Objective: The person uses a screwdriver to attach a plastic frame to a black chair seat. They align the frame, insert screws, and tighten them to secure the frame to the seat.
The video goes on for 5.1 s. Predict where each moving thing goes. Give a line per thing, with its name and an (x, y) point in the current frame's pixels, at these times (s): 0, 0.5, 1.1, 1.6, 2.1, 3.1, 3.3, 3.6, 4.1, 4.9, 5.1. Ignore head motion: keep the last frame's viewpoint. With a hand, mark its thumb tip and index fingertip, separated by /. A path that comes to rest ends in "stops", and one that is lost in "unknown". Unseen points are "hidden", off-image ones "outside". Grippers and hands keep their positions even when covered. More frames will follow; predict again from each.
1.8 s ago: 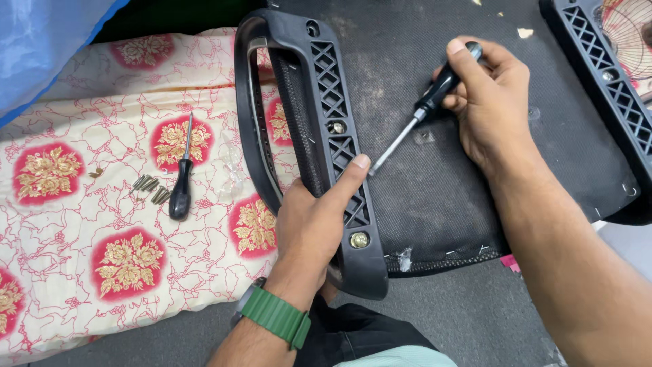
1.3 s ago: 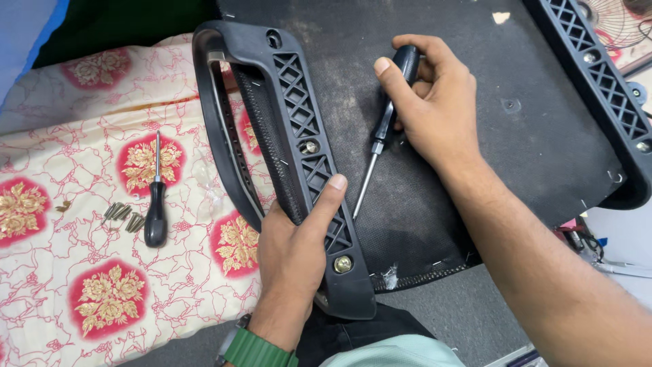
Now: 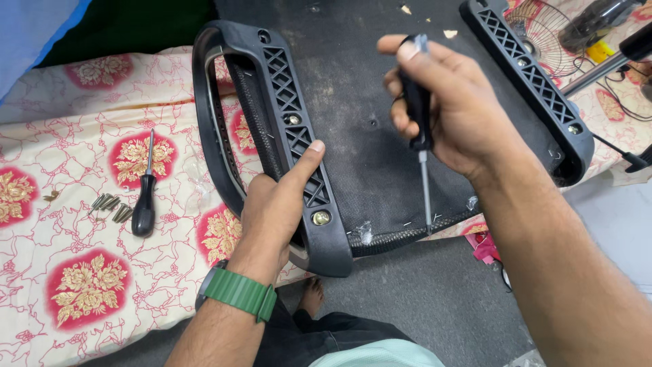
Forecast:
large black-handled screwdriver: (420, 127) (369, 167) (357, 98) (312, 66) (314, 77) (315, 71) (321, 71) (312, 74) (226, 53) (129, 180) (90, 168)
left hand: (317, 149)/(299, 182) (325, 142)/(311, 182) (329, 128)/(310, 173) (343, 120)/(322, 171) (345, 123)/(323, 168) (340, 125)/(324, 170) (342, 124)/(321, 166) (339, 127)/(323, 170) (342, 141)/(313, 179) (348, 173)/(322, 165) (347, 175)/(318, 166)
right hand: (406, 59)/(383, 55) (340, 203)/(348, 186) (327, 130)/(336, 118) (306, 92)/(312, 70) (311, 98)/(309, 69) (314, 100)/(323, 79) (316, 101)/(328, 88) (310, 101)/(330, 84) (203, 92)/(218, 88) (136, 198)/(144, 188) (91, 194)/(109, 181)

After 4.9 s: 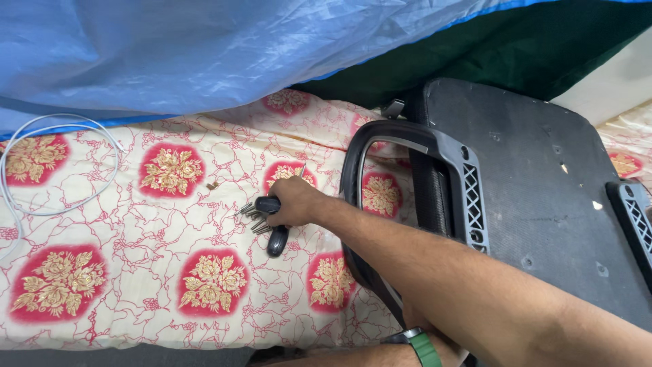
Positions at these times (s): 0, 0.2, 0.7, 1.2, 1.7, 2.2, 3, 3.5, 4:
large black-handled screwdriver: (269, 205) (264, 190) (558, 180) (510, 241) (522, 230) (530, 224) (514, 224) (548, 262) (562, 330)
left hand: (474, 285)/(441, 264) (476, 287)/(441, 264) (489, 250)/(435, 259) (483, 253)/(442, 271) (534, 294)/(457, 258) (539, 307)/(460, 267) (520, 320)/(457, 242) (508, 304)/(462, 256) (509, 306)/(446, 259)
right hand: (269, 222)/(274, 215) (257, 211)/(268, 204) (556, 100)/(508, 107) (491, 235)/(481, 233) (483, 236)/(485, 220) (487, 226)/(489, 218) (476, 225)/(480, 219) (498, 270)/(514, 276) (512, 356)/(525, 327)

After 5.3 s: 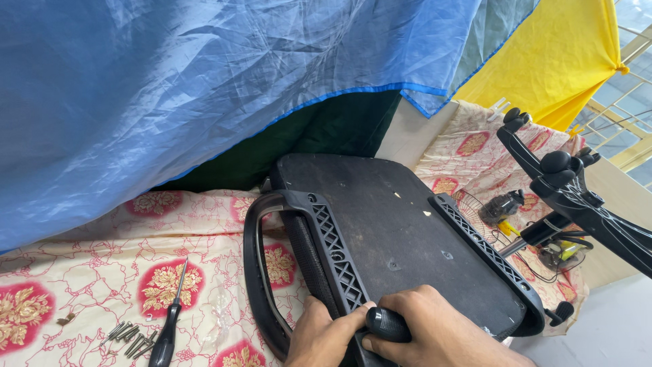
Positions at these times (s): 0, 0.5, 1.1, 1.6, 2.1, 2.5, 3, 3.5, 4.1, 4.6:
large black-handled screwdriver: (388, 324) (385, 332) (383, 324) (383, 321) (382, 341) (381, 327) (384, 330) (379, 322) (373, 333) (381, 323)
right hand: (373, 345)/(377, 320) (386, 353)/(366, 315) (384, 343)/(370, 315) (367, 344)/(372, 316) (376, 359)/(362, 326) (368, 348)/(369, 318) (371, 351)/(368, 310) (369, 343)/(371, 321) (373, 350)/(354, 320) (365, 346)/(377, 316)

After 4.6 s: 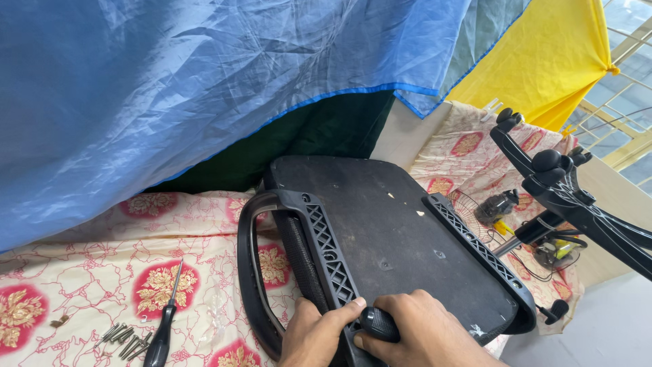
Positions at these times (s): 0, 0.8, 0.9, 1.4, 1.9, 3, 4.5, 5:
large black-handled screwdriver: (378, 323) (361, 337) (360, 336) (366, 333) (363, 334) (374, 333) (434, 278) (483, 276)
left hand: (359, 300)/(331, 309) (358, 316)/(335, 318) (363, 325)/(352, 306) (357, 328)/(353, 309) (359, 326)/(355, 306) (359, 313)/(331, 332) (368, 318)/(324, 298) (381, 321)/(343, 298)
right hand: (362, 346)/(374, 316) (365, 341)/(370, 326) (365, 341)/(367, 325) (366, 344)/(364, 316) (373, 328)/(371, 321) (371, 345)/(369, 329) (422, 279)/(430, 233) (496, 262)/(538, 215)

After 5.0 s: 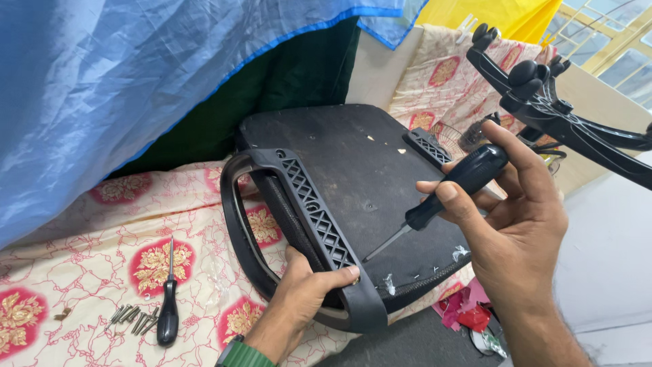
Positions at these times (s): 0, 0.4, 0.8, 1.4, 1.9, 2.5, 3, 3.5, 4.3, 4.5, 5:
large black-handled screwdriver: (436, 204) (430, 210) (416, 210) (372, 213) (354, 221) (361, 242) (370, 241) (388, 231) (437, 200) (380, 237) (362, 264)
brass screw: (350, 279) (350, 279) (350, 279) (349, 279) (347, 280) (342, 283) (340, 284) (339, 285) (340, 283) (340, 283) hidden
left hand: (351, 264)/(316, 248) (349, 249)/(320, 242) (347, 251)/(320, 243) (340, 251)/(306, 248) (339, 254)/(301, 250) (336, 253)/(303, 252) (334, 254)/(292, 255) (335, 253)/(297, 256) (334, 255)/(290, 256) (335, 254)/(288, 256) (335, 254)/(296, 259)
right hand: (448, 186)/(487, 126) (434, 193)/(472, 141) (413, 200)/(446, 141) (351, 223)/(372, 157) (352, 223)/(347, 185) (352, 226)/(367, 185) (360, 227)/(380, 185) (391, 208)/(400, 176) (455, 166)/(483, 109) (351, 246)/(349, 221) (332, 289)/(341, 273)

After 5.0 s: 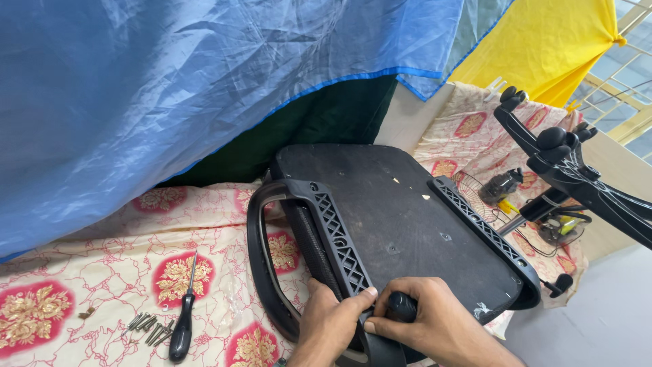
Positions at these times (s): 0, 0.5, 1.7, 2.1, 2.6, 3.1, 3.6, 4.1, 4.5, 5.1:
large black-handled screwdriver: (401, 307) (390, 307) (395, 315) (384, 322) (395, 326) (388, 319) (395, 308) (386, 307) (388, 315) (389, 308)
right hand: (369, 326)/(378, 312) (377, 324)/(384, 310) (373, 328)/(383, 309) (382, 340)/(387, 317) (375, 338)/(381, 318) (380, 333)/(386, 317) (374, 328)/(382, 312) (376, 328)/(379, 315) (380, 334)/(372, 311) (381, 326)/(381, 307)

